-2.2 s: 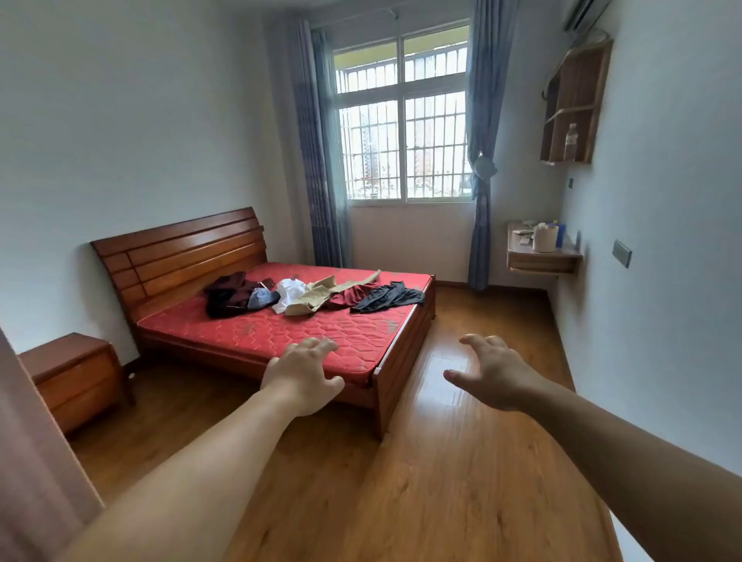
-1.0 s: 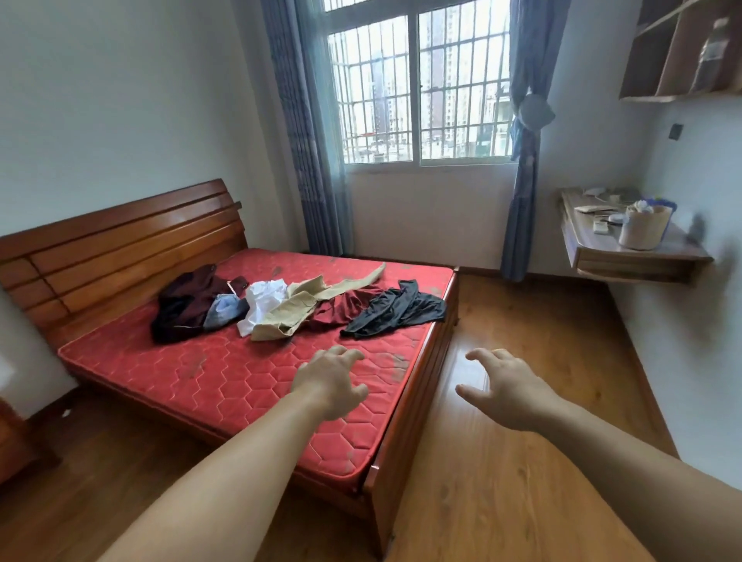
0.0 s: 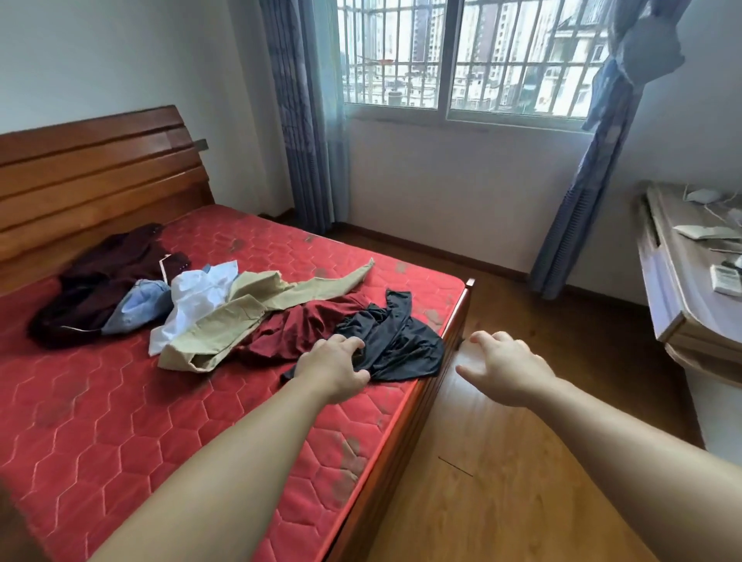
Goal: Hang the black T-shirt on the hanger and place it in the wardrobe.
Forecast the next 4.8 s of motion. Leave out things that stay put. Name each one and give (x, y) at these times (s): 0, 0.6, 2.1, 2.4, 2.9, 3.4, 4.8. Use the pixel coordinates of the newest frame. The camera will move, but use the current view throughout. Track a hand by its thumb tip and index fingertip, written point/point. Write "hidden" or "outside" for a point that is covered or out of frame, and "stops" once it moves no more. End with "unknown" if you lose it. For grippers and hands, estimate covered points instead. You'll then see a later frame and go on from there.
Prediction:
black long-sleeved T-shirt: (394, 342) (394, 342) (381, 350) (381, 318) (354, 222) (376, 182) (400, 196)
left hand: (369, 370)/(364, 340) (380, 292)/(369, 281) (357, 342)/(357, 342) (350, 303)/(349, 302) (347, 207)/(335, 213) (360, 136)/(364, 120) (302, 127)/(287, 101)
right hand: (451, 361)/(469, 331) (435, 281)/(441, 276) (384, 333)/(387, 330) (380, 297)/(381, 296) (378, 195)/(369, 191) (364, 151)/(353, 147) (344, 128)/(350, 134)

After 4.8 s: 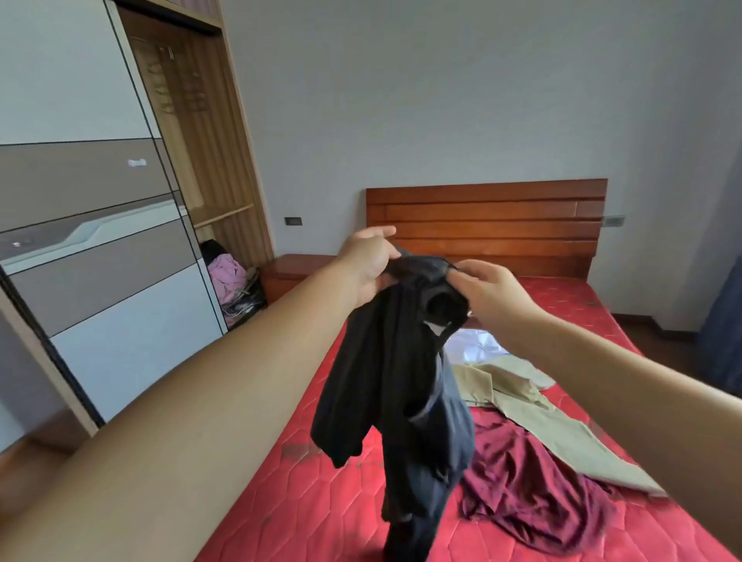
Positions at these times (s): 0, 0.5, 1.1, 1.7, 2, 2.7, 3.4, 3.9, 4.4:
black long-sleeved T-shirt: (400, 388) (379, 381) (352, 374) (317, 410) (265, 415) outside outside outside outside
left hand: (396, 256)/(403, 228) (353, 300)/(358, 306) (328, 239)/(334, 245) (193, 209)/(205, 228) (63, 261)/(76, 283) outside outside outside outside
right hand: (446, 273)/(436, 284) (388, 242)/(376, 230) (322, 238)/(329, 268) (401, 348)/(389, 358) (310, 298)/(304, 306) (48, 292)/(60, 297) (4, 279)/outside outside outside

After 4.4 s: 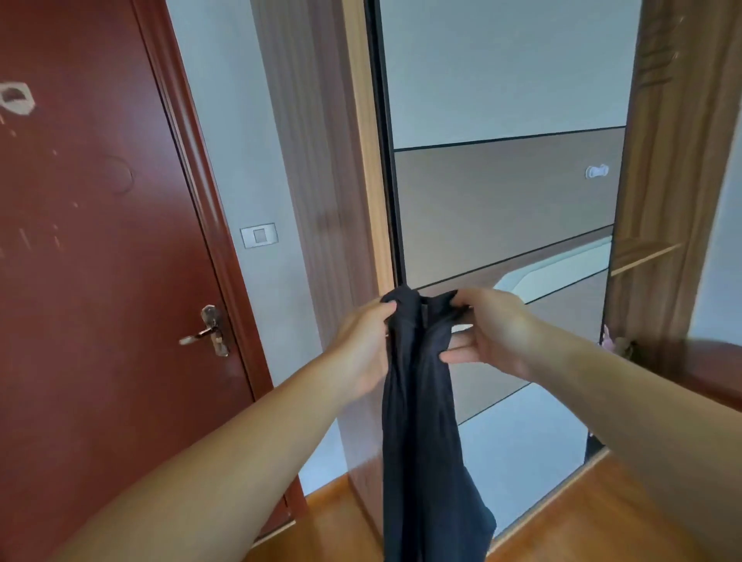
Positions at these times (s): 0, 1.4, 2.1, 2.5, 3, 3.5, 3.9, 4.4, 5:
black long-sleeved T-shirt: (427, 440) (416, 295) (448, 288) (469, 284) (503, 271) (523, 263) (539, 252) (558, 244) (534, 217)
striped sliding wardrobe door: (508, 232) (456, 196) (494, 191) (522, 190) (551, 187) (583, 173) (596, 171) (620, 163) (620, 163)
striped sliding wardrobe door: hidden hidden (444, 177) (466, 177) (496, 176) (523, 172) (544, 169) (606, 124) (606, 124)
left hand: (396, 310)/(416, 306) (395, 241)/(399, 256) (432, 232)/(438, 237) (453, 230)/(460, 233) (486, 223)/(494, 224) (509, 212)/(505, 224) (527, 209)/(528, 222) (537, 197)/(541, 198) (504, 152)/(503, 154)
right hand: (456, 307)/(431, 313) (404, 256)/(402, 240) (441, 243)/(425, 231) (455, 239)/(444, 228) (493, 232)/(487, 222) (520, 222)/(507, 216) (537, 218)/(533, 214) (540, 204)/(533, 207) (536, 168)/(547, 176)

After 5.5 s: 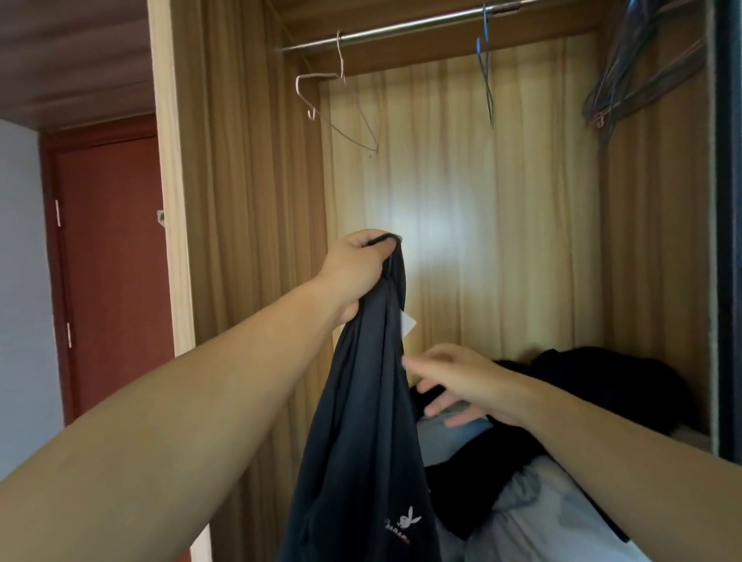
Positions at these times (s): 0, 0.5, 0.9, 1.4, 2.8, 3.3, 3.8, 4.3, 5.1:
black long-sleeved T-shirt: (369, 435) (375, 416) (420, 397) (383, 314) (399, 217) (398, 222) (377, 259) (363, 324) (373, 459)
blue wire hanger: (486, 72) (486, 72) (486, 72) (486, 72) (486, 72) (474, 37) (460, 203) (418, 277) (483, 319)
left hand: (389, 239)/(402, 241) (357, 228)/(371, 231) (344, 267)/(349, 270) (314, 234)/(321, 246) (396, 144)/(403, 152) (394, 153)/(403, 157) (380, 173)/(387, 181) (384, 238)/(379, 246) (372, 297)/(376, 316)
right hand: (405, 362)/(417, 363) (410, 353)/(413, 364) (489, 305)/(505, 297) (449, 222)/(452, 231) (461, 49)/(491, 37) (472, 45)/(468, 61) (440, 186)/(442, 189) (381, 262)/(396, 263) (496, 266)/(463, 297)

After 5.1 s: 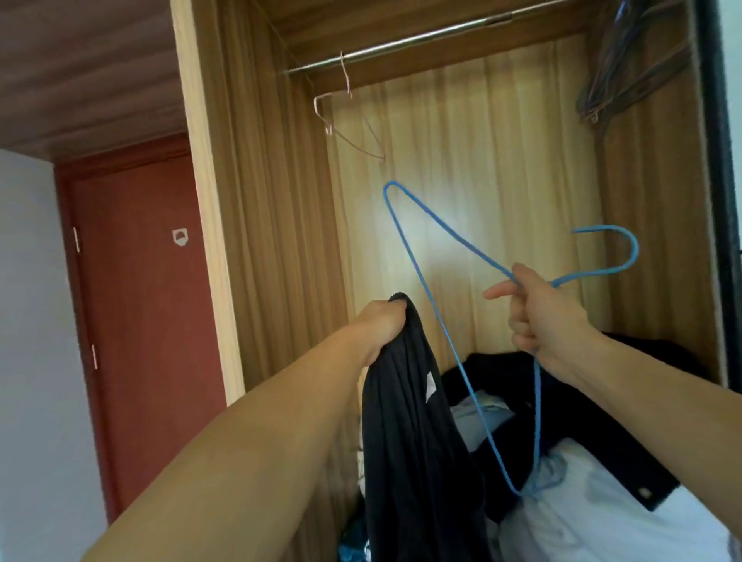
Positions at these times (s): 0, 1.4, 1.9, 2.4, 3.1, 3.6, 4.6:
black long-sleeved T-shirt: (415, 446) (462, 485) (485, 495) (508, 513) (528, 509) (494, 477) (498, 401)
blue wire hanger: (504, 313) (487, 346) (483, 313) (491, 313) (478, 310) (436, 279) (464, 196)
left hand: (401, 300)/(405, 317) (327, 300)/(320, 321) (325, 342)/(325, 346) (377, 333)/(374, 343) (437, 321)/(443, 329) (406, 294)/(420, 301) (525, 289)/(496, 250)
right hand: (514, 265)/(487, 294) (477, 331)/(493, 360) (476, 302)/(498, 330) (465, 303)/(472, 332) (468, 306)/(479, 323) (538, 331)/(600, 357) (514, 213)/(515, 232)

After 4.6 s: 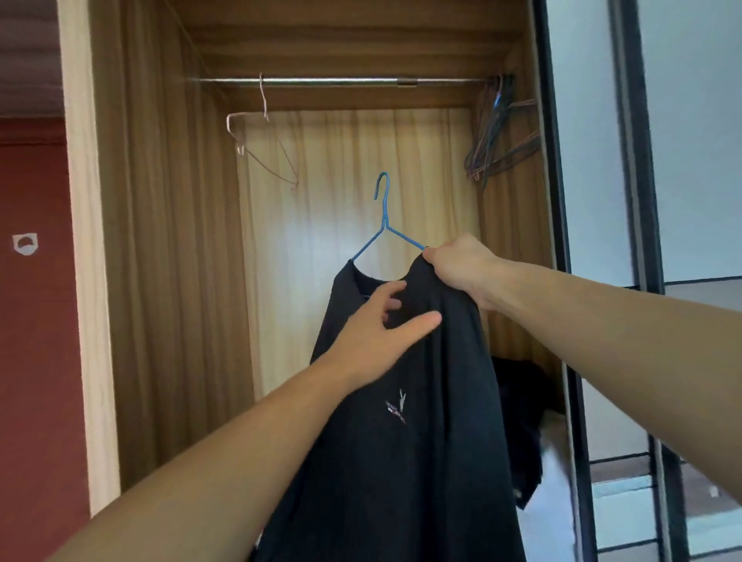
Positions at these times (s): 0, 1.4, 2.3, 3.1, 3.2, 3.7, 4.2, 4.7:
black long-sleeved T-shirt: (412, 423) (389, 253) (387, 222) (404, 230) (402, 233) (404, 256) (393, 280) (378, 336)
blue wire hanger: (385, 232) (381, 139) (401, 110) (403, 134) (404, 137) (400, 127) hidden hidden
left hand: (437, 319)/(411, 283) (388, 214)/(379, 222) (393, 183)/(387, 187) (400, 201)/(393, 204) (399, 219)/(391, 218) (402, 287)/(393, 284) (398, 369)/(390, 361) (398, 420)/(399, 401)
right hand: (426, 251)/(426, 267) (408, 143)/(409, 149) (412, 113)/(412, 113) (413, 130)/(413, 133) (410, 133)/(411, 140) (395, 224)/(405, 224) (388, 342)/(412, 333) (445, 447)/(456, 407)

